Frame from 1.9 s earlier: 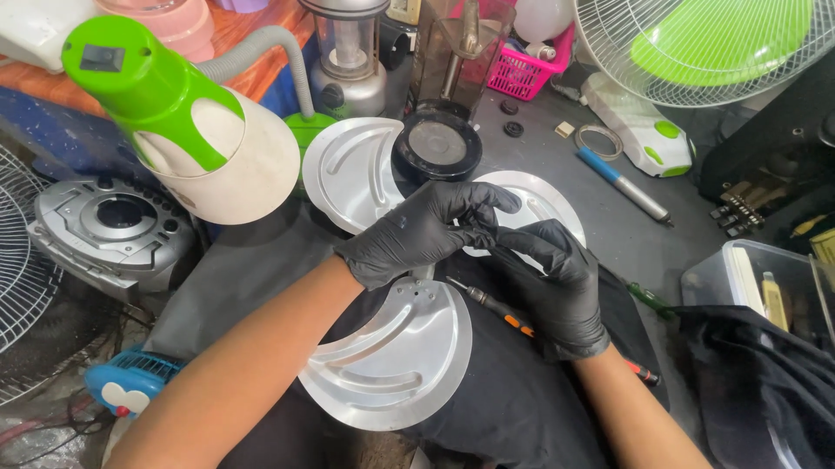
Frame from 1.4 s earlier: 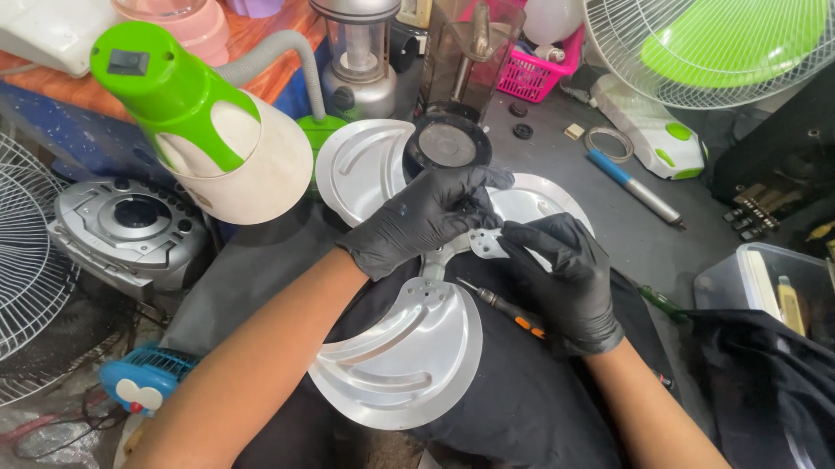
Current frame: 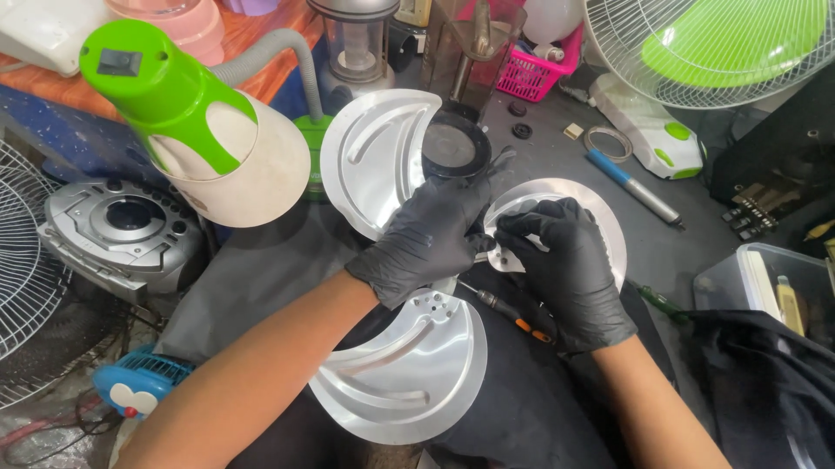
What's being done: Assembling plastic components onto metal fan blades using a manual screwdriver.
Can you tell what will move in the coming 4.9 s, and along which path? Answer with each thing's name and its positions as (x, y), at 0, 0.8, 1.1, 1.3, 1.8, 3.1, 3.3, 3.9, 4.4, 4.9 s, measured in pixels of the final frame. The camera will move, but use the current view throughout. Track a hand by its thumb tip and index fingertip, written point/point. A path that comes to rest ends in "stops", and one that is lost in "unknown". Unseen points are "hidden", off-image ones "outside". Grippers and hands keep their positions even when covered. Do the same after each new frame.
left hand: (500, 237)/(502, 180) (501, 234)/(513, 166) (497, 237)/(513, 167) (496, 238)/(513, 166) (498, 241)/(518, 167) (497, 243)/(515, 174) (500, 240)/(516, 174) (500, 239)/(510, 178) (502, 239)/(507, 183) (496, 238)/(492, 192)
right hand: (495, 235)/(506, 231) (509, 235)/(511, 226) (505, 234)/(506, 225) (501, 237)/(505, 230) (497, 237)/(498, 231) (501, 234)/(503, 231) (497, 234)/(503, 227) (498, 237)/(505, 229) (494, 238)/(506, 233) (496, 312)/(501, 286)

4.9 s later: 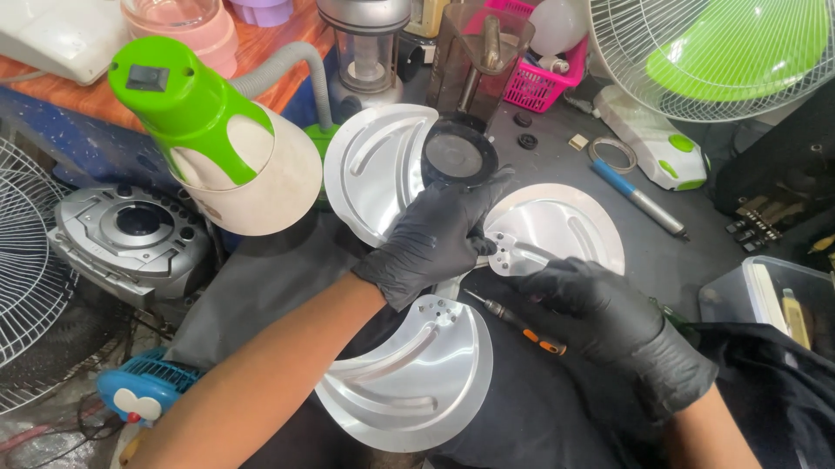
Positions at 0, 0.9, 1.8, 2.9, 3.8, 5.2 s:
black and orange screwdriver: (519, 326) (562, 258) (551, 259) (555, 240) (550, 245) (542, 234)
left hand: (504, 249)/(500, 203) (478, 236)/(497, 189) (499, 236)/(494, 196) (480, 245)/(517, 200) (484, 251)/(510, 219) (489, 253)/(492, 197)
right hand: (504, 323)/(509, 297) (560, 267)/(552, 249) (540, 266)/(538, 247) (537, 250)/(556, 235) (539, 255)/(539, 243) (537, 241)/(517, 228)

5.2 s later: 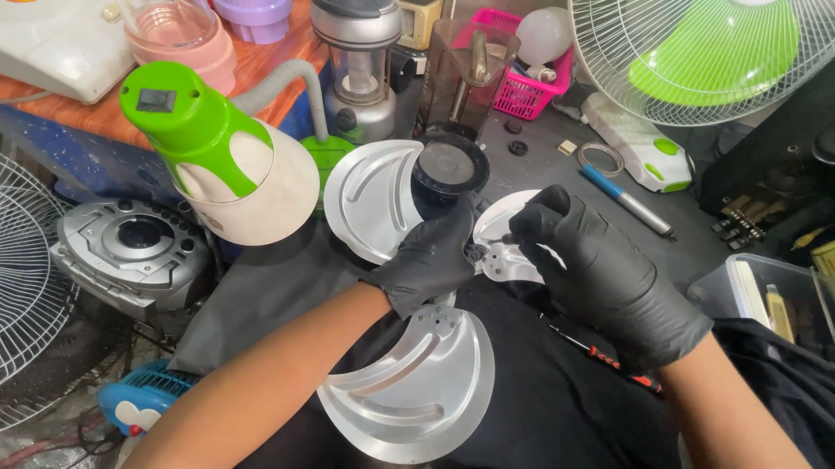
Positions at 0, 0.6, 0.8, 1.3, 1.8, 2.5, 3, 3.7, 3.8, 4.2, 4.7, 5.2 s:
left hand: (483, 257)/(485, 203) (481, 248)/(467, 191) (481, 244)/(468, 186) (483, 251)/(468, 194) (483, 254)/(469, 198) (488, 251)/(475, 204) stops
right hand: (528, 245)/(508, 233) (513, 246)/(508, 234) (505, 250)/(506, 236) (505, 256)/(508, 233) (504, 242)/(519, 235) (514, 254)/(520, 222) (506, 237)/(519, 233) (500, 242)/(509, 231) (507, 236)/(519, 227) (511, 238)/(517, 227) stops

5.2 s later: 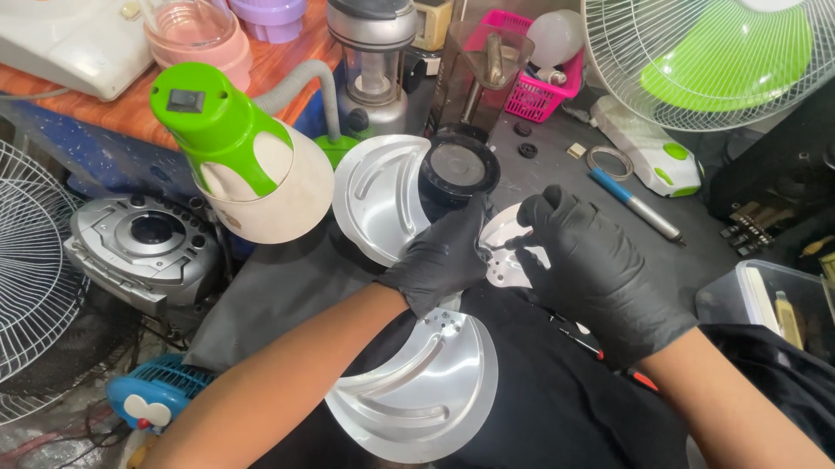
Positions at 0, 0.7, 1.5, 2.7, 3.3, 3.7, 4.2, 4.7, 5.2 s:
right hand: (524, 246)/(525, 225) (518, 247)/(527, 244) (508, 237)/(519, 228) (509, 238)/(524, 236) (522, 259)/(513, 231) (513, 231)/(528, 241) (516, 235)/(525, 243) (509, 242)/(514, 243) (511, 248)/(510, 248)

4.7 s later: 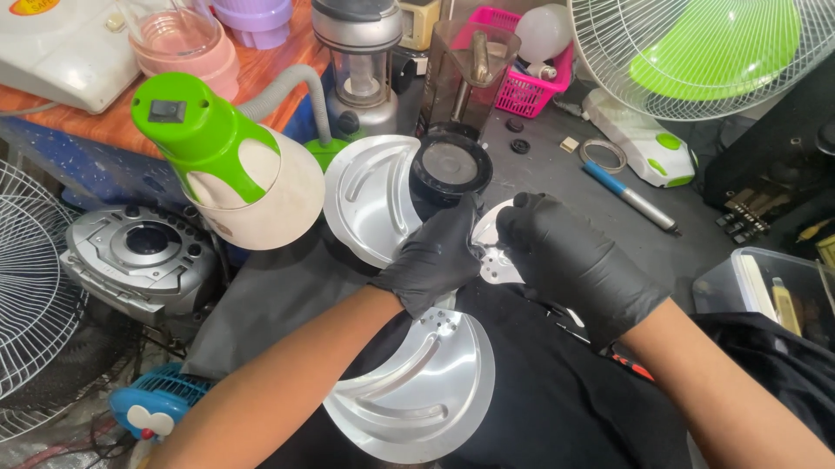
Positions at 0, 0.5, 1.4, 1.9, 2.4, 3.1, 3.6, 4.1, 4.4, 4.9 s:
right hand: (502, 239)/(507, 240) (504, 246)/(503, 246) (509, 256)/(509, 251) (517, 251)/(506, 249) (507, 247)/(503, 244) (516, 254)/(507, 245) (507, 256)/(510, 252) (503, 246)/(512, 240) (502, 248)/(512, 242) (525, 248)/(513, 232)

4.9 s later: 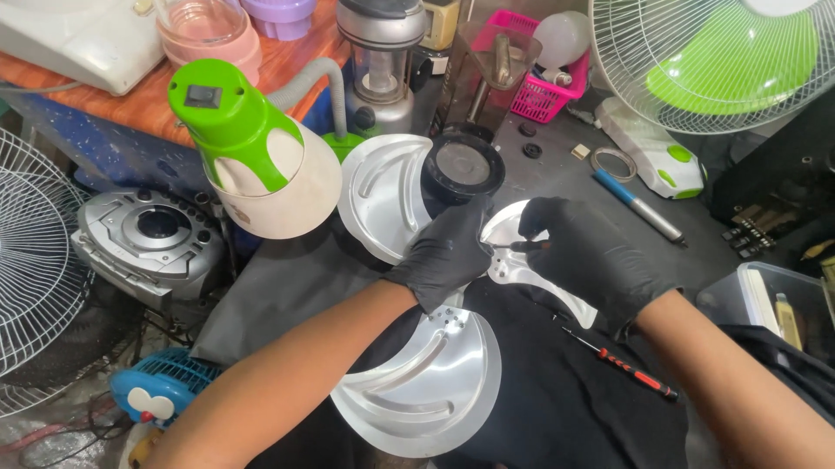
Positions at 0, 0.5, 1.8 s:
three-blade metal fan propeller: (450, 268) (451, 269) (455, 249)
black and orange screwdriver: (536, 246) (537, 244) (530, 293)
left hand: (488, 247)/(490, 203) (492, 252)/(488, 214) (489, 202)/(489, 188)
right hand: (536, 249)/(524, 234) (520, 243)/(512, 230) (522, 292)/(511, 274)

